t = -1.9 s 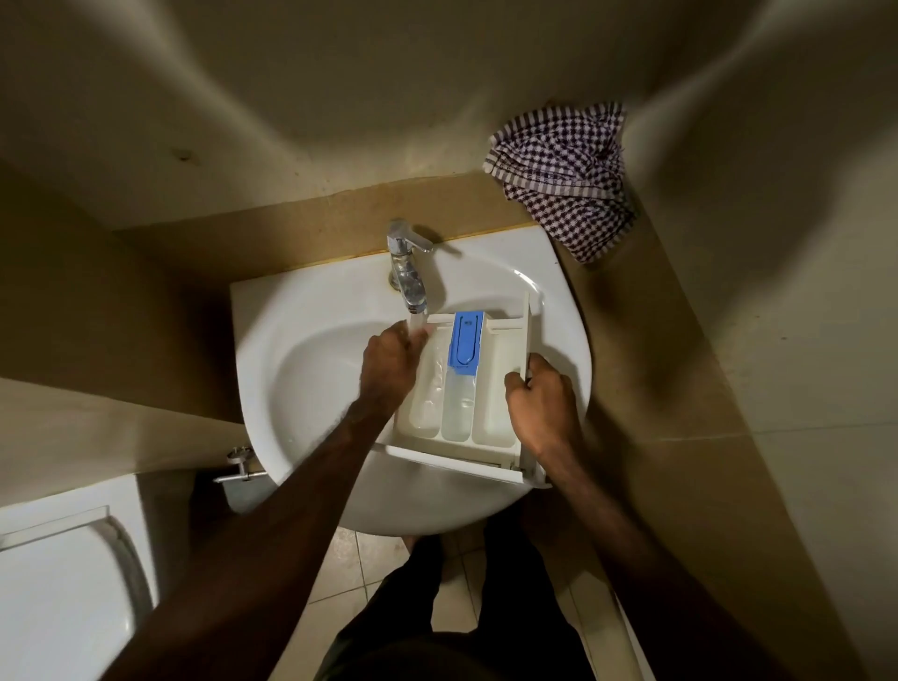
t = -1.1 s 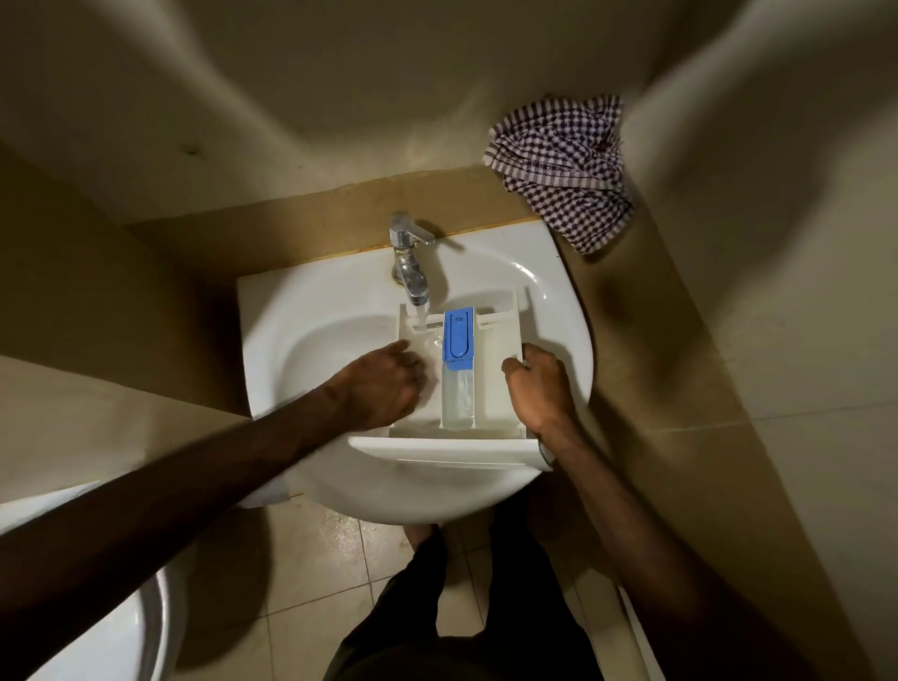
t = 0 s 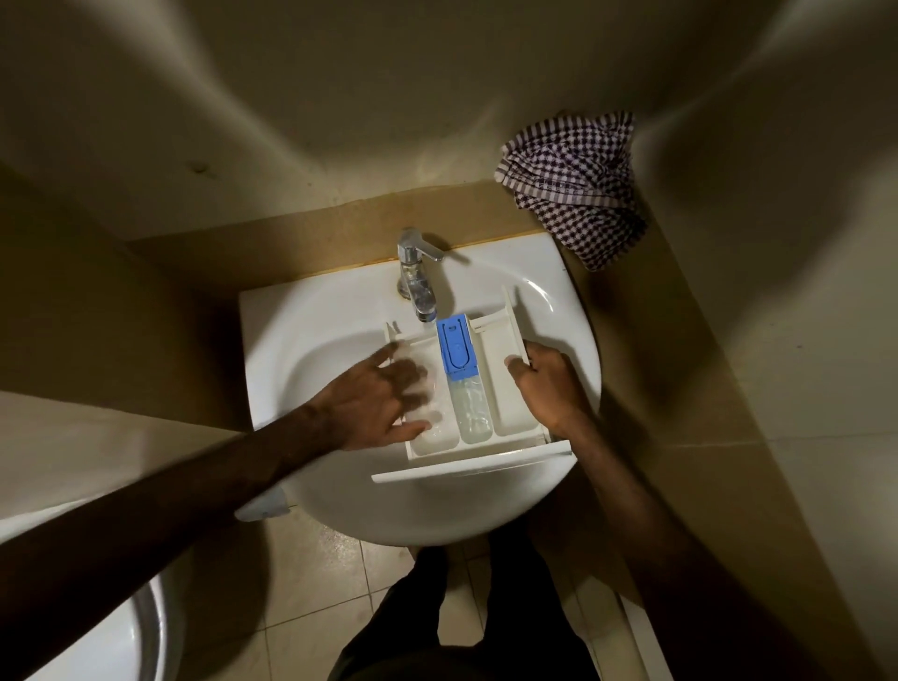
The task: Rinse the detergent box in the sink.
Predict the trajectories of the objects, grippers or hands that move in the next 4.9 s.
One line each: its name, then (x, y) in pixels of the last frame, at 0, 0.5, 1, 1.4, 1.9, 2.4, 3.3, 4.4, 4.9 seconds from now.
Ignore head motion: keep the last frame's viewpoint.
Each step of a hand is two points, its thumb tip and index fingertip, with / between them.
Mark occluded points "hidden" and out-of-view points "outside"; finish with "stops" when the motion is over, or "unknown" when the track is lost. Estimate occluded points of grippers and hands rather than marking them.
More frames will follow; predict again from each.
white detergent drawer with blue insert: (467, 393) (467, 387) (465, 394) (459, 392) (459, 389) (470, 392) (483, 380) (496, 382) (482, 359)
left hand: (423, 416)/(411, 399) (439, 431)/(430, 423) (419, 414)/(398, 412) (432, 460)/(414, 453) (443, 449)/(435, 426) (432, 411)/(426, 388) (453, 424)/(444, 410) (427, 447)/(434, 431) (419, 397)/(421, 369)
right hand: (510, 359)/(499, 358) (496, 348)/(514, 360) (500, 350)/(487, 345) (489, 344)/(484, 352) (490, 342)/(495, 356) (501, 341)/(509, 362) (515, 328)/(516, 334) (544, 355)/(540, 353) (503, 385)/(540, 366)

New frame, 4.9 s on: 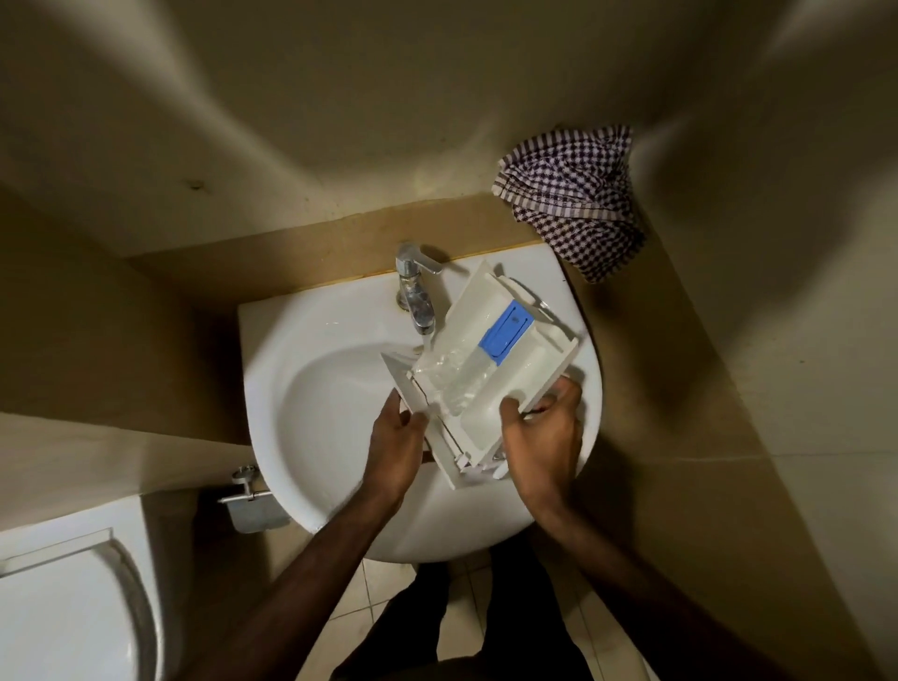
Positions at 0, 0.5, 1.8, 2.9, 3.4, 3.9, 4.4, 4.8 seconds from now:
white detergent drawer with blue insert: (481, 372) (475, 384) (483, 400) (485, 397) (481, 399) (487, 398) (498, 367) (501, 345)
left hand: (418, 411)/(420, 382) (409, 411)/(409, 391) (407, 325)/(411, 355) (421, 340)/(421, 367) (414, 343)/(418, 376) (428, 356)/(422, 386) (436, 346)/(419, 385) (428, 336)/(428, 359)
right hand: (502, 399)/(540, 380) (507, 398)/(550, 354) (485, 369)/(569, 315) (495, 366)/(574, 325) (493, 366)/(573, 328) (508, 368)/(588, 350) (523, 337)/(600, 337) (523, 326)/(593, 331)

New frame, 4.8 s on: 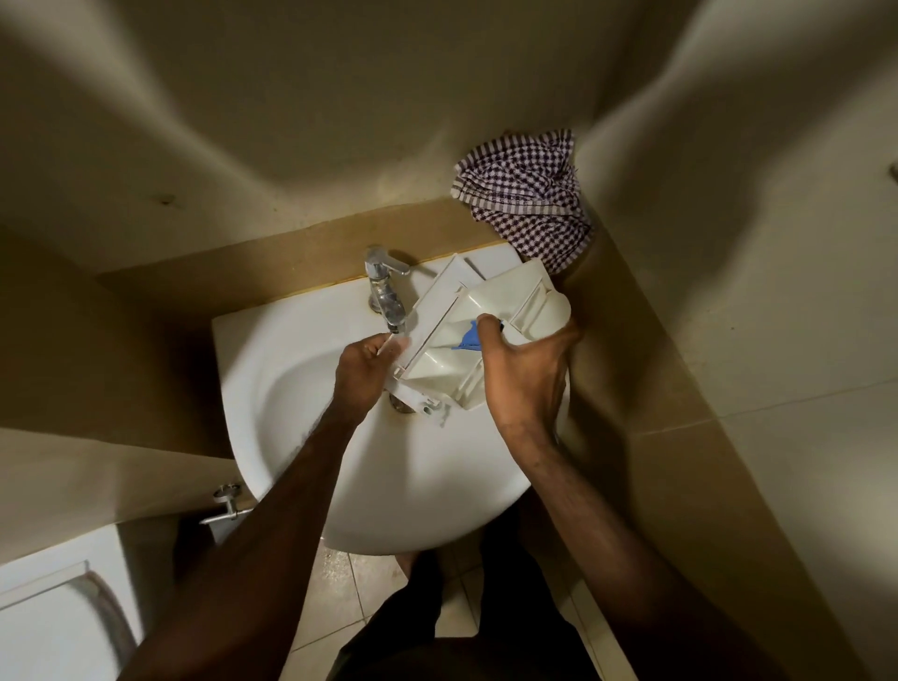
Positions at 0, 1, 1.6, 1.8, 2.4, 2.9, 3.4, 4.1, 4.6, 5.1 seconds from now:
white detergent drawer with blue insert: (470, 337) (457, 356) (468, 358) (465, 363) (467, 358) (471, 370) (470, 373) (458, 397) (469, 385) (466, 378)
left hand: (401, 335)/(403, 358) (400, 333)/(403, 344) (398, 347)/(407, 342) (398, 340)/(401, 352) (380, 344)/(393, 343) (397, 347)/(404, 363) (407, 351)/(414, 341) (403, 356)/(408, 357) (407, 350)/(408, 362) (387, 355)/(392, 348)
right hand: (487, 316)/(552, 316) (477, 364)/(512, 301) (484, 360)/(522, 320) (478, 361)/(517, 327) (478, 346)/(515, 318) (469, 343)/(508, 322) (481, 341)/(519, 326) (484, 358)/(502, 370) (499, 358)/(514, 376) (501, 351)/(512, 369)

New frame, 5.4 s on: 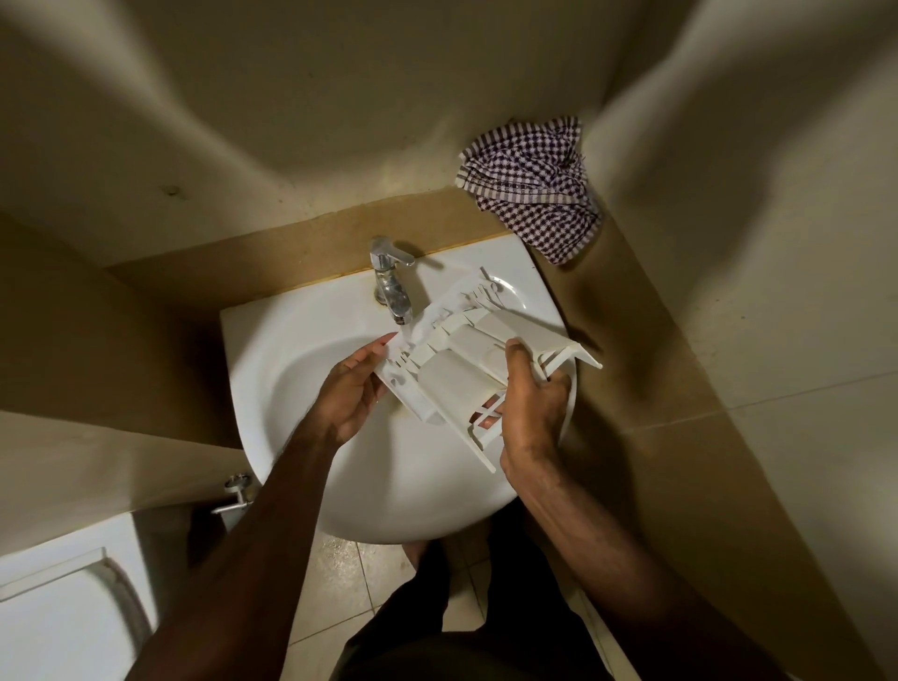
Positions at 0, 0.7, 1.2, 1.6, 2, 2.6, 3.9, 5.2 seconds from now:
white detergent drawer with blue insert: (474, 365) (453, 413) (414, 400) (403, 386) (408, 371) (399, 369) (391, 370) (413, 398)
left hand: (384, 352)/(397, 340) (391, 348)/(404, 372) (330, 358)/(347, 411) (333, 358)/(347, 413) (334, 353)/(348, 400) (323, 353)/(341, 392) (308, 351)/(329, 384) (315, 298)/(310, 340)
right hand: (511, 343)/(527, 358) (503, 368)/(495, 380) (458, 326)/(459, 346) (462, 322)/(463, 352) (453, 317)/(459, 292) (388, 391)/(373, 348) (387, 410)/(397, 358) (464, 382)/(464, 390)

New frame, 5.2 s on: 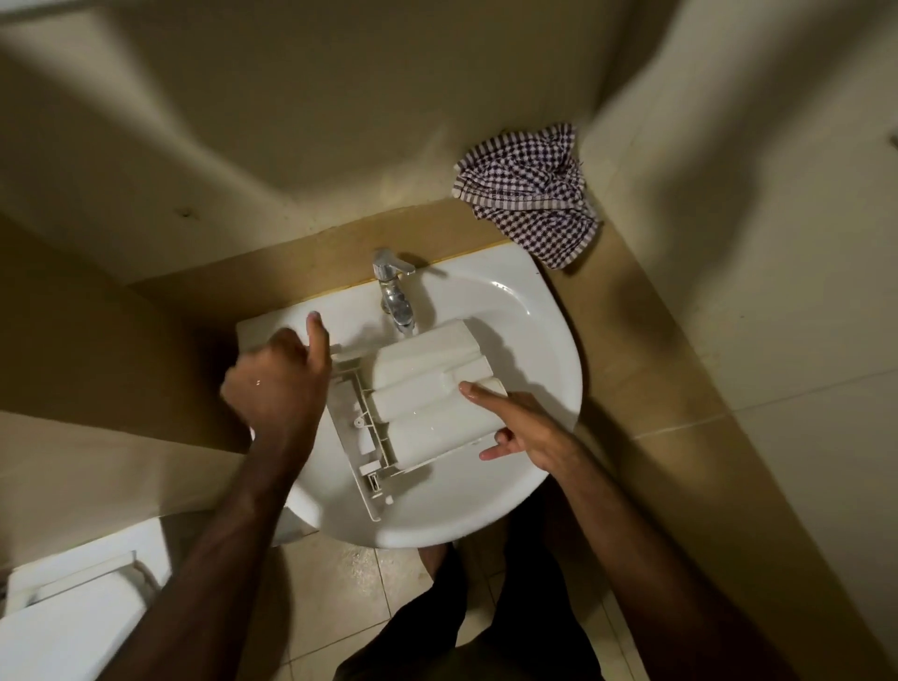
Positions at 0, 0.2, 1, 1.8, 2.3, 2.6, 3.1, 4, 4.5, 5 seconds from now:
white detergent drawer with blue insert: (415, 404) (439, 405) (415, 408) (370, 345) (368, 322) (378, 320) (384, 319) (382, 291) (378, 278) (368, 269)
left hand: (316, 309)/(313, 349) (390, 294)/(410, 263) (317, 382)/(342, 305) (312, 361)/(321, 322) (326, 333)/(309, 302) (337, 330)/(326, 303) (353, 350)/(348, 322) (325, 347)/(326, 320) (317, 346)/(300, 330) (319, 338)/(296, 322)
right hand: (464, 388)/(467, 397) (487, 380)/(496, 397) (486, 380)/(490, 418) (443, 375)/(435, 432) (466, 305)/(451, 310) (447, 337)/(443, 294) (466, 334)/(461, 313) (464, 325)/(459, 292) (471, 333)/(465, 317) (454, 317)/(452, 280)

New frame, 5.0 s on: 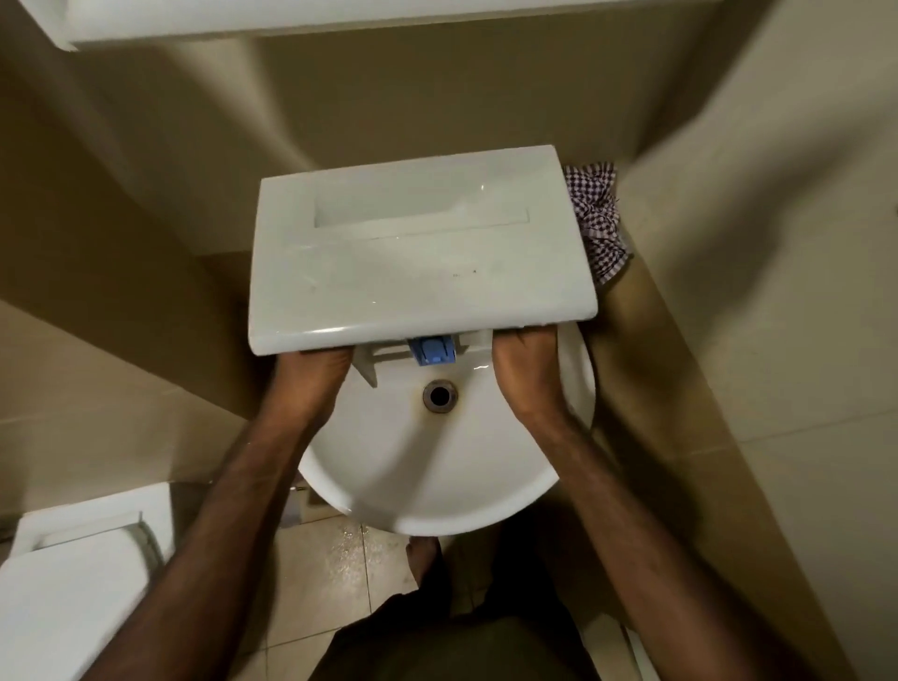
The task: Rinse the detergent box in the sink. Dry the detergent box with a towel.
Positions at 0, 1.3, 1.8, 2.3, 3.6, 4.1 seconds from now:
white detergent drawer with blue insert: (424, 267) (430, 345) (422, 346) (410, 347) (449, 333) (436, 340)
purple and white checkered towel: (596, 220) (596, 220) (563, 195) (554, 183) (389, 282) (443, 239)
left hand: (376, 321)/(358, 305) (372, 375)/(372, 372) unknown
right hand: (491, 321)/(493, 288) (497, 365)/(491, 343) (563, 251)/(583, 221) (576, 210)/(580, 186) (408, 341)/(411, 300) (457, 287)/(465, 247)

